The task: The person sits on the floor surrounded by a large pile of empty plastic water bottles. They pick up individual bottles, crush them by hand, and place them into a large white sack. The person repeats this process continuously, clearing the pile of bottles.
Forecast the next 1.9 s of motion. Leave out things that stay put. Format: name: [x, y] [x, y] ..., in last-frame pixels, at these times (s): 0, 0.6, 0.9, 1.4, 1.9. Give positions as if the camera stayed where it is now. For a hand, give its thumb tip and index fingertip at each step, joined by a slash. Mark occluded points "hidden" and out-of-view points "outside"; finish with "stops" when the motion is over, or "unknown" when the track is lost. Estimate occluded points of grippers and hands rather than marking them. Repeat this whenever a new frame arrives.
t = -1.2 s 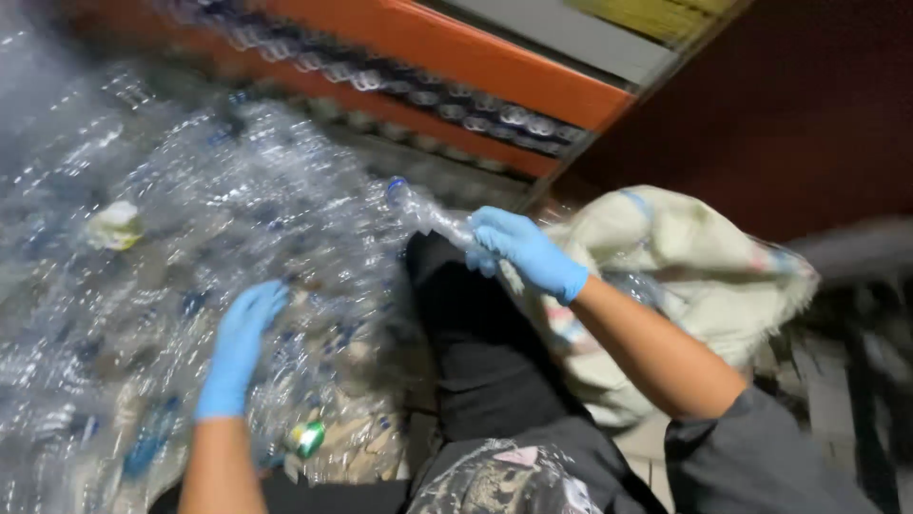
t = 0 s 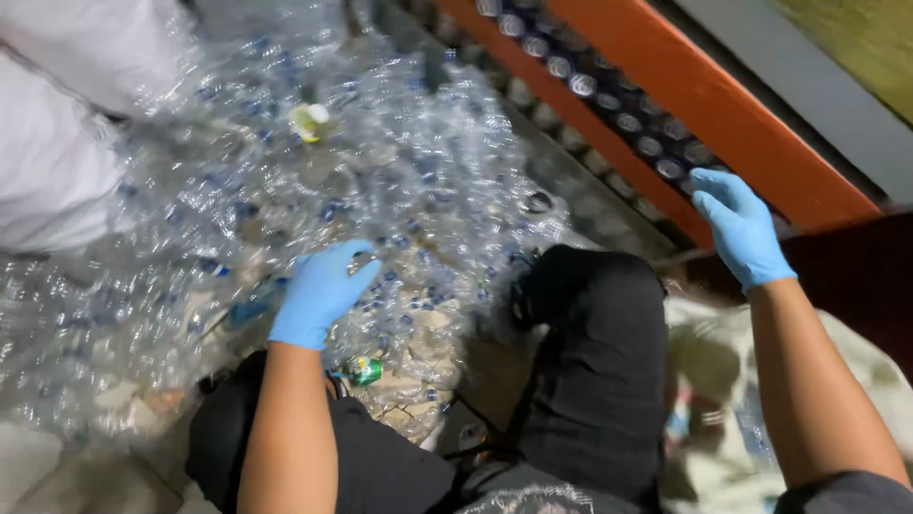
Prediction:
heap of crushed clear plastic bottles: [378, 186] [378, 186] [345, 183] [363, 195] [379, 215]
left hand: [375, 258]/[369, 242] [184, 168]/[135, 162] [210, 201]/[194, 210] [296, 207]/[290, 210] [397, 260]/[375, 258]
right hand: [697, 197]/[695, 176] [433, 67]/[441, 36] [385, 83]/[398, 66] [383, 162]/[379, 145] [427, 237]/[424, 200]

